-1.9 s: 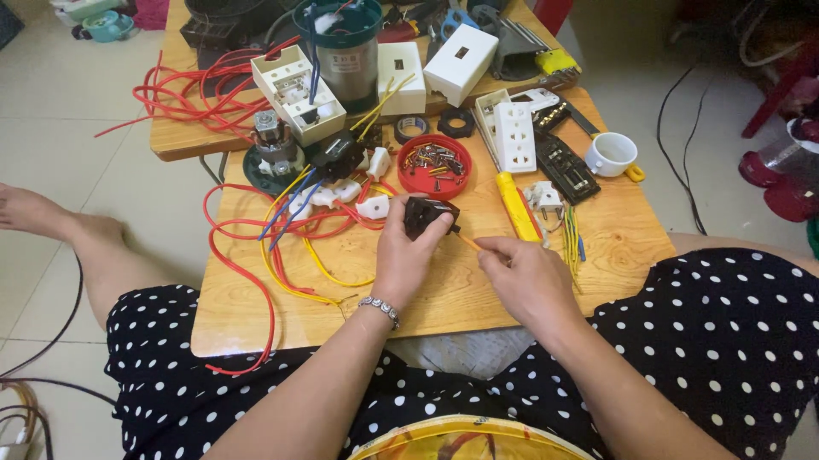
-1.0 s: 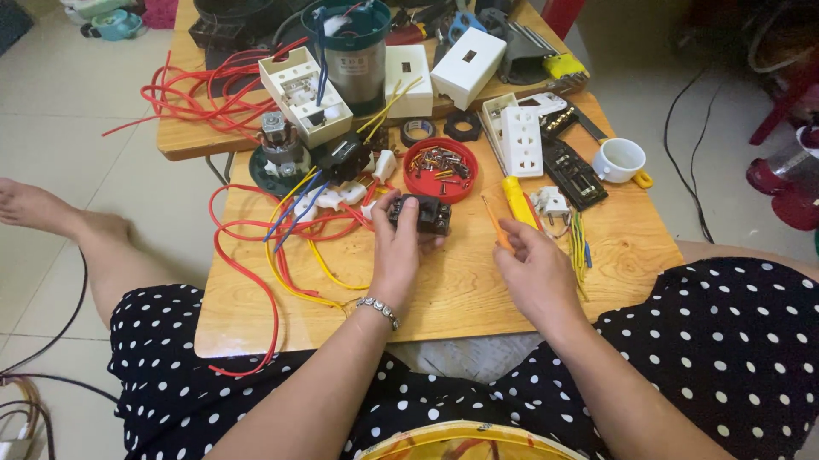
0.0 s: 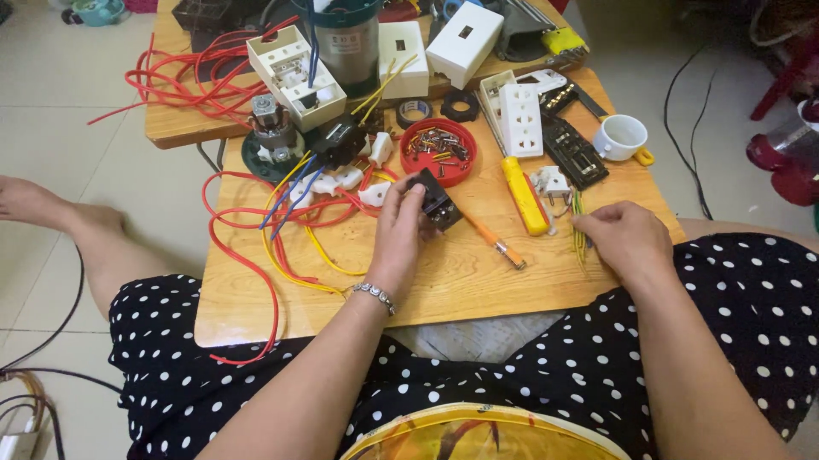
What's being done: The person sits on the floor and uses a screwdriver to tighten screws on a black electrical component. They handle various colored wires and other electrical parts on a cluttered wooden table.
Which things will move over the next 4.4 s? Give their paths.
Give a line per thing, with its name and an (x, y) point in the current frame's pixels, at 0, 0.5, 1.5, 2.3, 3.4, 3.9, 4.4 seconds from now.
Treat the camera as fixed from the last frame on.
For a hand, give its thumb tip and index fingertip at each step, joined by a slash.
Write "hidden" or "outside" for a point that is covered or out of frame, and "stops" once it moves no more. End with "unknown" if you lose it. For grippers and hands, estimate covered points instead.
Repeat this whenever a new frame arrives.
black circuit breaker: (435, 201) (442, 202) (444, 203) (437, 190) (442, 194) (447, 196) (452, 196)
short yellow wire: hidden hidden hidden (507, 255) (472, 277) stops
short green-yellow wire: (580, 230) (599, 237) (595, 240) (507, 271) (479, 273) (480, 269) (481, 266)
left hand: (416, 190)/(423, 176) (425, 190)/(428, 169) (427, 191)/(430, 168) (429, 196)/(409, 173) (431, 193)/(413, 176) (436, 197)/(418, 176) (443, 200)/(420, 176)
right hand: (576, 220)/(597, 231) (600, 215)/(593, 224) (578, 217)/(596, 225) (485, 217)/(486, 223) (458, 253)/(461, 252) (463, 250)/(465, 250) (464, 246)/(467, 248)

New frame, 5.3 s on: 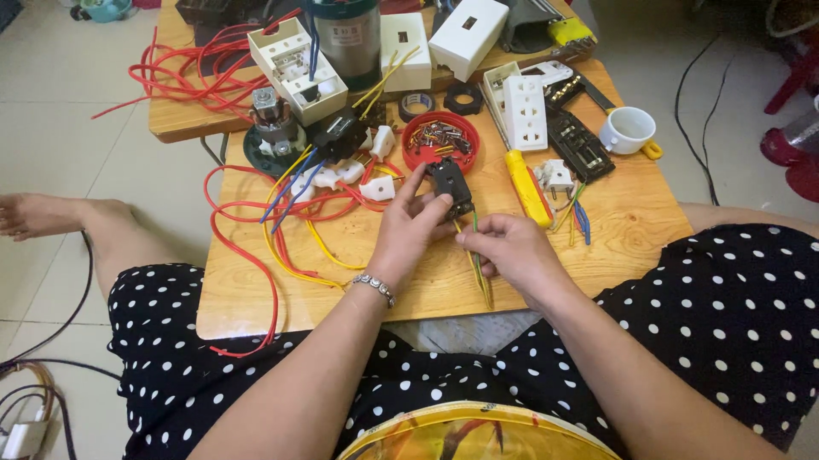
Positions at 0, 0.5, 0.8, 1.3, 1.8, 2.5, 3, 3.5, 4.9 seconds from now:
black circuit breaker: (452, 188) (450, 189) (450, 188) (450, 187) (449, 187) (448, 189) (468, 201) (456, 202) (450, 198)
small orange tester screwdriver: (482, 222) (482, 222) (482, 222) (477, 227) (501, 211) (499, 221) (513, 198) (486, 191) (480, 175)
short green-yellow wire: (479, 258) (507, 202) (488, 211) (485, 207) (493, 209) (493, 212) hidden hidden hidden
left hand: (448, 198)/(420, 165) (448, 199)/(420, 165) (448, 200)/(421, 165) (449, 201)/(422, 165) (448, 199)/(421, 163) (452, 196)/(423, 173) (456, 221)/(455, 199) (450, 229)/(457, 175) (422, 215)/(426, 201)
right hand: (462, 241)/(466, 239) (503, 224)/(506, 222) (503, 216)/(497, 199) (491, 242)/(491, 231) (508, 228)/(509, 223) (509, 231)/(508, 227) (494, 209)/(505, 198) (470, 203)/(477, 180) (469, 198)/(475, 169)

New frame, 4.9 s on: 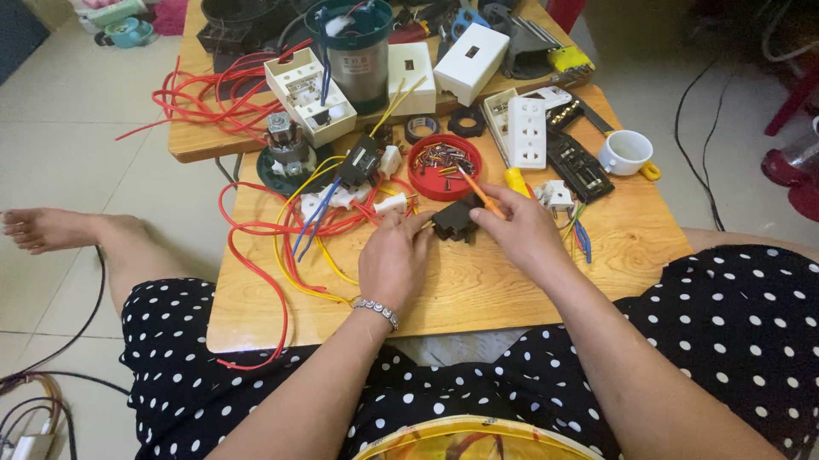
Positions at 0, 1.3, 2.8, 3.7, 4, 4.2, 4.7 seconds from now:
small orange tester screwdriver: (485, 198) (480, 255) (482, 253) (474, 251) stops
right hand: (473, 217)/(480, 190) (485, 272)/(478, 261) (486, 270)/(488, 258) (481, 263)/(477, 269) (481, 269)/(480, 254) (480, 269)/(475, 256) (480, 262)/(474, 257)

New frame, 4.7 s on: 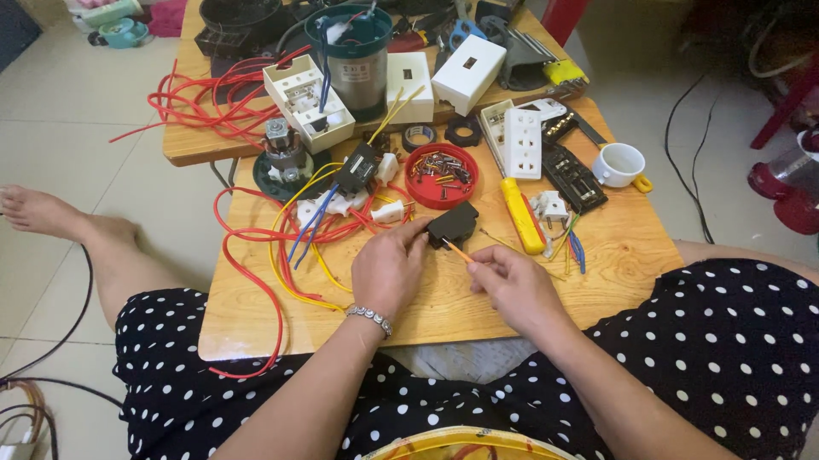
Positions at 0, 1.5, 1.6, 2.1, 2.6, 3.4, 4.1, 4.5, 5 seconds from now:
left hand: (420, 243)/(428, 227) (422, 242)/(429, 224) (422, 243)/(429, 225) (421, 241)/(428, 225) (420, 243)/(427, 228) (421, 239)/(428, 226) (440, 257)/(433, 215) (440, 245)/(431, 223) (445, 247)/(431, 225)
right hand: (475, 271)/(469, 265) (470, 277)/(470, 262) (469, 273)/(467, 263) (473, 265)/(462, 269) (470, 270)/(463, 263) (467, 259)/(459, 260) (463, 259)/(461, 254) (477, 264)/(473, 248) (474, 267)/(467, 250)

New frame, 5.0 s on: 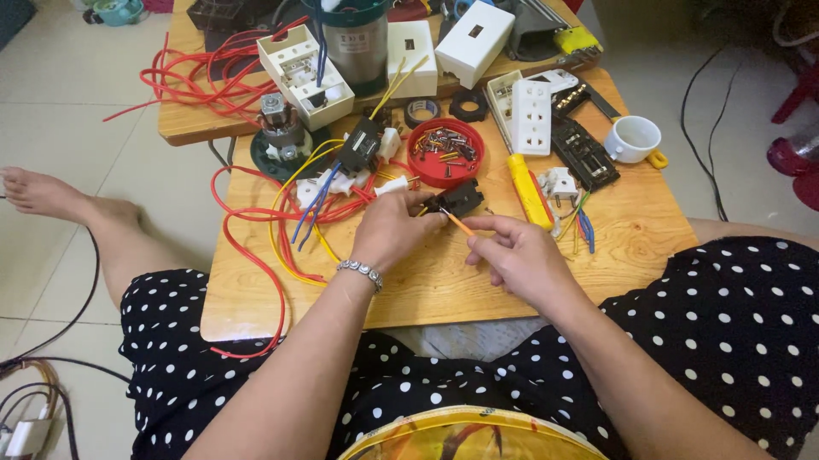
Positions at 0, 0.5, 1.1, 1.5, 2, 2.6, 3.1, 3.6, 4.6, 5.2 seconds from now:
small orange tester screwdriver: (470, 233) (469, 237) (474, 249) (469, 240) (474, 251) (465, 240) (478, 255) (505, 219) (494, 232) (494, 232)
large yellow and red screwdriver: (521, 174) (521, 174) (521, 174) (521, 174) (521, 174) (521, 174) (521, 174) (521, 174) (533, 198) (544, 286)
short yellow wire: (421, 212) (421, 215) hidden hidden hidden hidden hidden (404, 258) hidden hidden
right hand: (476, 244)/(468, 227) (475, 245)/(469, 232) (468, 254)/(469, 245) (470, 252)/(469, 249) (466, 242)/(461, 247) (468, 248)/(464, 248) (469, 237)/(461, 249) (509, 237)/(506, 209) (540, 201)/(525, 202) (534, 310)/(537, 278)

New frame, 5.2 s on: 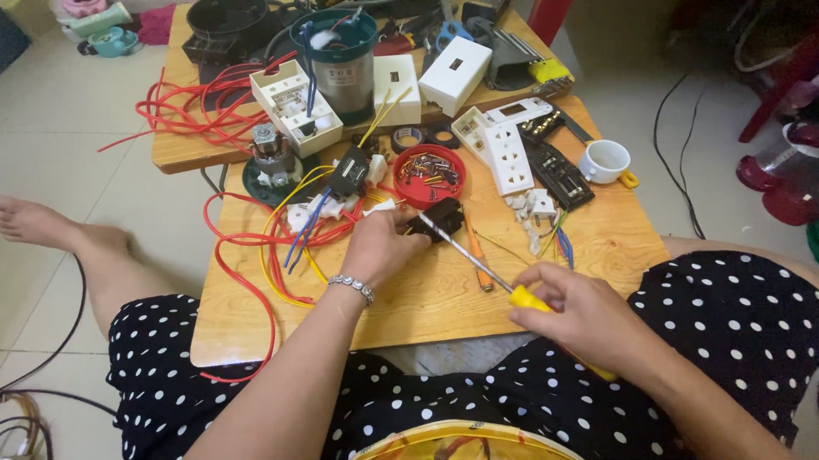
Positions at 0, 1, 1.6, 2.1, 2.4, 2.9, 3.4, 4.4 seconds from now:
black circuit breaker: (438, 220) (439, 220) (437, 218) (435, 217) (436, 217) (437, 219) (434, 199) (426, 198)
large yellow and red screwdriver: (525, 299) (533, 315) (532, 307) (528, 308) (530, 314) (527, 315) (537, 232) (500, 230)
left hand: (424, 243)/(418, 224) (425, 240)/(423, 214) (425, 240)/(423, 220) (422, 243)/(422, 225) (421, 237)/(419, 226) (424, 239)/(424, 223) (439, 229)/(425, 226) (424, 209)/(417, 226)
right hand: (517, 322)/(519, 292) (546, 353)/(553, 316) (539, 329)/(546, 308) (535, 309)/(527, 298) (540, 335)/(526, 286) (545, 312)/(519, 308) (538, 254)/(537, 219) (491, 230)/(501, 209)

